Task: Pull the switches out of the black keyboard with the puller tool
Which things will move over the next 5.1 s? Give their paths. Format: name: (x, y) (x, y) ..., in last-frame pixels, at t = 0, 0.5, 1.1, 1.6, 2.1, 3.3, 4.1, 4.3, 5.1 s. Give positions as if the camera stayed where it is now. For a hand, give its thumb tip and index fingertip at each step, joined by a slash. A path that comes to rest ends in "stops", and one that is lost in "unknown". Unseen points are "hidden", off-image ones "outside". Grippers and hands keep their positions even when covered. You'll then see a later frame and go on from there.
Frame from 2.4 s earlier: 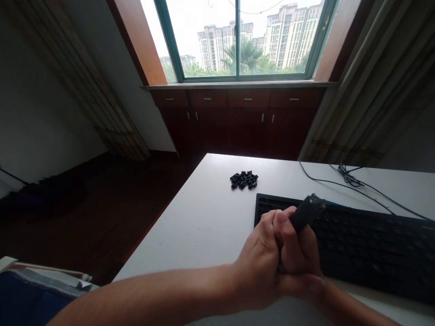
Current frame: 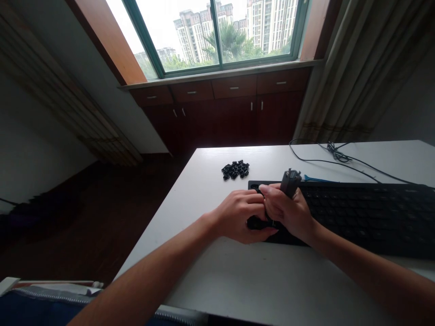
dark grey switch puller tool: (286, 190) (290, 192) (278, 193) (272, 195) (275, 195) (296, 172) (293, 171) (291, 171) (287, 174)
small black key switch: hidden hidden hidden hidden hidden (254, 184) (232, 166) (232, 166) hidden
left hand: (274, 233)/(263, 224) (272, 232)/(266, 221) (271, 234)/(268, 220) (278, 225)/(282, 194) (277, 225)/(282, 189) (254, 189)/(252, 191) (235, 166)/(236, 164) (235, 167)/(238, 163) (269, 232)/(262, 215)
right hand: (262, 187)/(280, 214) (264, 192)/(283, 214) (262, 204)/(267, 210) (260, 209)/(261, 213) (260, 209)/(260, 211) (291, 163)/(282, 181) (286, 165)/(279, 184) (285, 165)/(278, 185) (272, 179)/(274, 193)

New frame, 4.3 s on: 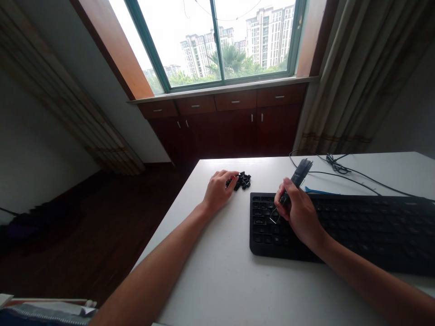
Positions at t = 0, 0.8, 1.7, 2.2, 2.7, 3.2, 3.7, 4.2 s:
dark grey switch puller tool: (292, 184) (288, 187) (289, 183) (283, 187) (285, 193) (286, 189) (282, 196) (281, 199)
left hand: (237, 178)/(240, 175) (273, 245)/(265, 228) (265, 218)/(270, 215) (267, 225)/(273, 221) (276, 228)/(265, 223) (271, 227)/(273, 219) (281, 237)/(283, 200) (286, 229)/(290, 203)
right hand: (286, 178)/(280, 198) (274, 192)/(277, 206) (275, 189)/(278, 200) (270, 197)/(274, 205) (268, 204)/(277, 208) (272, 200)/(273, 208) (268, 205)/(267, 210) (263, 202)/(273, 218)

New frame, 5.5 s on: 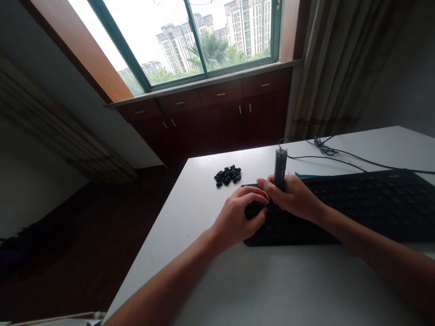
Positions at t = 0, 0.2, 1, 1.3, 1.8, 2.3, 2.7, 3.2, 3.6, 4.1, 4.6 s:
dark grey switch puller tool: (279, 174) (281, 177) (290, 174) (287, 174) (286, 178) (290, 174) (286, 174) (282, 176) (280, 177) (278, 179) (269, 176)
left hand: (267, 211)/(270, 204) (270, 211)/(269, 202) (264, 199)/(261, 191) (261, 198)/(259, 188) (259, 195)/(258, 191) (266, 201)/(265, 194) (264, 219)/(259, 205) (263, 218)/(255, 217) (262, 216)/(260, 214) (262, 217)/(259, 213) (268, 218)/(257, 212)
right hand: (259, 183)/(271, 199) (259, 184)/(270, 199) (274, 164)/(270, 182) (271, 166)/(267, 182) (271, 168)/(266, 185) (280, 159)/(277, 180) (273, 165)/(280, 181) (265, 173)/(273, 183) (262, 177)/(271, 187) (260, 179)/(269, 188) (262, 186)/(257, 180)

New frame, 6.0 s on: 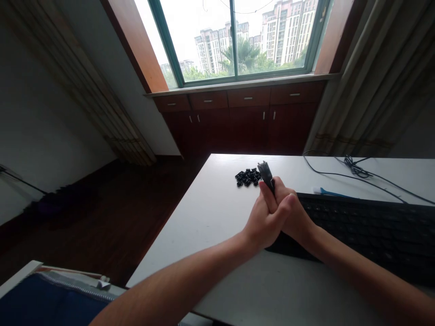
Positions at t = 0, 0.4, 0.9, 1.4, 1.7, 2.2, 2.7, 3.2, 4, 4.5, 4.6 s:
dark grey switch puller tool: (268, 182) (272, 181) (276, 179) (285, 177) (287, 174) (303, 178) (303, 177) (302, 178) (304, 177) (309, 177) (309, 177)
small black key switch: hidden hidden hidden hidden hidden (287, 204) (288, 204) (288, 205) (288, 205) (269, 197) (258, 183)
left hand: (295, 195)/(291, 194) (297, 199)/(293, 195) (304, 205)/(293, 194) (311, 212)/(295, 195) (310, 227)/(290, 195) (291, 214)/(284, 195) (291, 211)/(286, 203) (292, 211)/(292, 203) (289, 212)/(287, 202) (271, 199)/(274, 193) (260, 187)/(260, 182)
right hand: (261, 189)/(268, 192) (263, 191)/(271, 193) (267, 188)/(275, 192) (271, 184)/(279, 190) (277, 175)/(281, 186) (309, 161)/(299, 175) (308, 161)/(299, 175) (307, 161)/(298, 176) (309, 160)/(300, 175) stops

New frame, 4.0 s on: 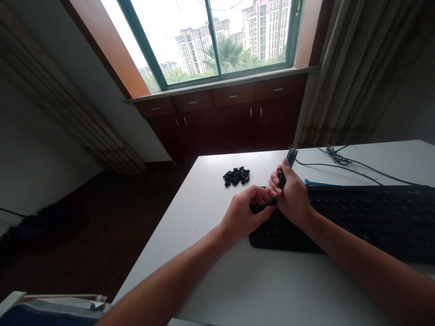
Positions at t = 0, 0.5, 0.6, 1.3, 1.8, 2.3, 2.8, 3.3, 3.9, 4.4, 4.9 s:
dark grey switch puller tool: (284, 173) (289, 173) (288, 172) (284, 172) (284, 173) (286, 173) (285, 171) (279, 172) (274, 173) (272, 174) (267, 175)
small black key switch: (271, 202) (254, 196) (243, 183) (229, 178) (228, 178) hidden hidden hidden hidden hidden hidden
left hand: (273, 209)/(270, 200) (257, 198)/(259, 192) (245, 187)/(245, 182) (230, 178)/(230, 176) (227, 172)/(225, 173) (266, 207)/(269, 201) (264, 207)/(267, 202) (266, 209)/(265, 204) (270, 211)/(265, 208) (266, 212)/(262, 211) (269, 208)/(262, 209)
right hand: (286, 156)/(281, 171) (290, 156)/(285, 172) (288, 157)/(284, 171) (281, 159)/(280, 174) (280, 159)/(280, 174) (282, 159)/(281, 178) (280, 160)/(279, 184) (271, 166)/(270, 185) (263, 172)/(270, 185) (261, 174)/(265, 182) (256, 179)/(260, 186)

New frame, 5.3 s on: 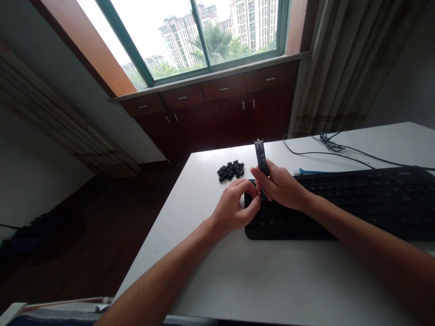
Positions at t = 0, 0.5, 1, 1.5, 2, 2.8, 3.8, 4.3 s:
dark grey switch puller tool: (262, 164) (265, 164) (264, 165) (265, 167) (263, 165) (256, 162) (276, 157) (281, 155)
left hand: (260, 198)/(257, 201) (258, 194)/(258, 198) (259, 200)/(258, 199) (258, 201)/(257, 198) (252, 199)/(256, 178) (267, 167)/(275, 187) (293, 197)/(274, 182) (270, 180)/(269, 174)
right hand: (252, 172)/(257, 178) (255, 171)/(259, 179) (253, 175)/(257, 179) (253, 176)/(258, 179) (253, 175)/(258, 178) (248, 174)/(260, 188) (262, 160)/(270, 184) (267, 157)/(269, 182)

